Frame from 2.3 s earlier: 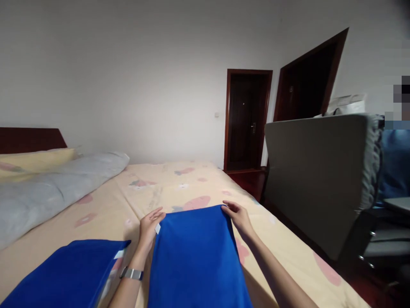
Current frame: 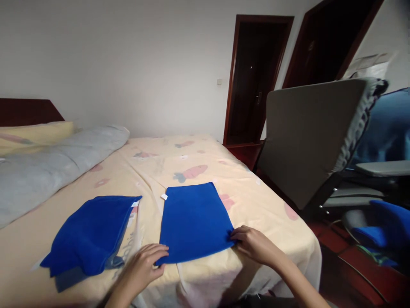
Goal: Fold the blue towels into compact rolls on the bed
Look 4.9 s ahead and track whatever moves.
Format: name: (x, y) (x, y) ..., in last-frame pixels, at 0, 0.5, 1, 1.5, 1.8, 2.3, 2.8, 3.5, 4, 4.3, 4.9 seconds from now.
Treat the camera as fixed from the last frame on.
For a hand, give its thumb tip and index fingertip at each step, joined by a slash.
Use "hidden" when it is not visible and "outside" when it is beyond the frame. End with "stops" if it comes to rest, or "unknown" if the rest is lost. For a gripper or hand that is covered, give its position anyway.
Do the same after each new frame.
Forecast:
blue towel with white tag: (194, 220) (193, 213) (194, 213) (192, 213) (194, 212) (192, 212) (193, 212) (193, 207) (193, 207) (195, 212) (194, 214)
left hand: (162, 263)/(171, 257) (164, 234)/(164, 234) (162, 236)/(161, 234) (178, 246)/(185, 234) (191, 248)/(199, 233) (168, 249)/(175, 233) (161, 246)/(171, 238) (164, 224)/(160, 218) (165, 222)/(163, 217) (166, 226)/(161, 218) (162, 231)/(166, 226)
right hand: (236, 243)/(227, 241) (230, 222)/(230, 227) (230, 225)/(230, 224) (220, 230)/(214, 221) (203, 245)/(195, 231) (226, 237)/(217, 223) (228, 231)/(217, 224) (224, 217)/(224, 211) (229, 209)/(225, 211) (231, 213)/(229, 217) (231, 217)/(230, 215)

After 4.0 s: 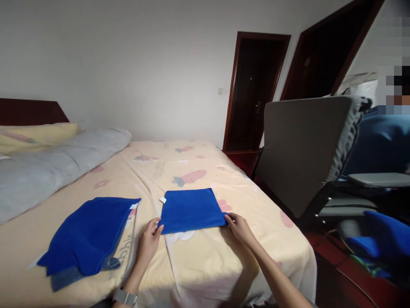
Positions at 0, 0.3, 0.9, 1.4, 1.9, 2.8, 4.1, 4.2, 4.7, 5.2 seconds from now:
blue towel with white tag: (191, 210) (192, 216) stops
left hand: (163, 224)/(161, 220) (163, 229)/(159, 221) (160, 233)/(164, 229) (184, 242)/(194, 229) (169, 243)/(177, 232) (165, 240)/(173, 232) (162, 233)/(163, 230) (164, 231)/(166, 228) (180, 241)/(189, 228) (169, 240)/(174, 227)
right hand: (226, 214)/(222, 217) (228, 218)/(226, 222) (228, 223)/(227, 220) (208, 236)/(200, 224) (223, 236)/(215, 223) (227, 238)/(216, 223) (225, 222)/(223, 218) (224, 220)/(221, 215) (209, 235)/(201, 224) (220, 226)/(214, 219)

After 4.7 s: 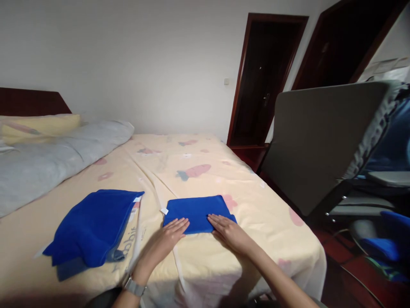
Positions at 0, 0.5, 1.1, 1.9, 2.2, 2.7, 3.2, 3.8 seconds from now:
blue towel with white tag: (198, 214) (196, 214) (195, 203) (196, 203) (196, 198) (194, 190) (193, 190) (218, 201)
left hand: (184, 235)/(193, 223) (172, 235)/(178, 222) (169, 203)/(168, 196) (174, 217)/(178, 205) (175, 200)/(176, 197) (174, 194)/(175, 188) (166, 200)/(176, 191) (186, 219)/(194, 209)
right hand: (214, 231)/(206, 219) (226, 222)/(219, 215) (224, 194)/(224, 191) (222, 210)/(217, 201) (221, 198)/(218, 196) (216, 189)/(212, 184) (217, 194)/(210, 187) (255, 199)/(247, 186)

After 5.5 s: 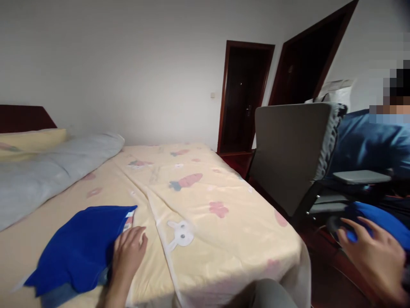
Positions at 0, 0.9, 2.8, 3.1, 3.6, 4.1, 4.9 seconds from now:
blue towel with white tag: (82, 245) (85, 242) hidden hidden hidden (191, 254) (190, 211)
left hand: (143, 235)/(145, 230) (106, 257)/(103, 257) unknown

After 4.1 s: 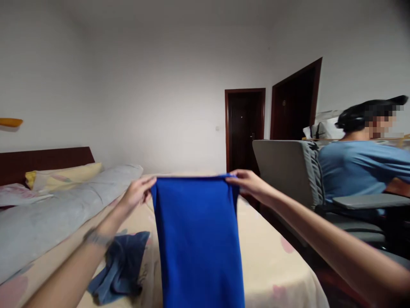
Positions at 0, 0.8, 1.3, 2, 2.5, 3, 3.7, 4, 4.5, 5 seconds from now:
blue towel with white tag: (199, 248) (199, 228) (200, 239) (200, 251) (202, 249) (198, 224) (203, 248) (205, 255) (205, 252) (203, 247)
left hand: (157, 181)/(157, 187) (173, 269)/(178, 263) unknown
right hand: (225, 178)/(231, 181) (240, 253)/(237, 253) unknown

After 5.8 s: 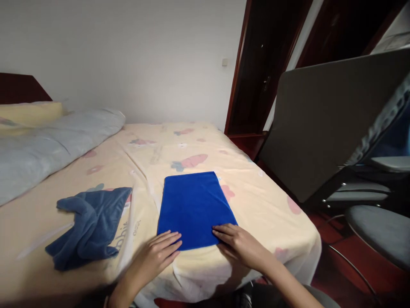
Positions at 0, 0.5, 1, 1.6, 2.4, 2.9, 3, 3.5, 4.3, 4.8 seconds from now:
blue towel with white tag: (194, 209) (194, 214) (193, 208) (192, 206) (191, 206) (192, 204) (192, 204) (192, 205) (191, 205) (191, 197)
left hand: (175, 253)/(186, 244) (160, 257)/(171, 255) (160, 231)/(161, 232) (161, 226)/(161, 226) (171, 233)/(177, 224) (179, 238)/(188, 224) (176, 238)/(187, 225) (179, 237)/(185, 222) (165, 239)/(180, 228) (160, 210)/(161, 203)
right hand: (219, 244)/(208, 233) (234, 248)/(224, 244) (230, 224)/(230, 229) (230, 218)/(228, 219) (219, 222)/(213, 214) (211, 232)/(203, 219) (219, 231)/(210, 218) (233, 227)/(216, 217) (230, 230)/(218, 219) (227, 201)/(222, 198)

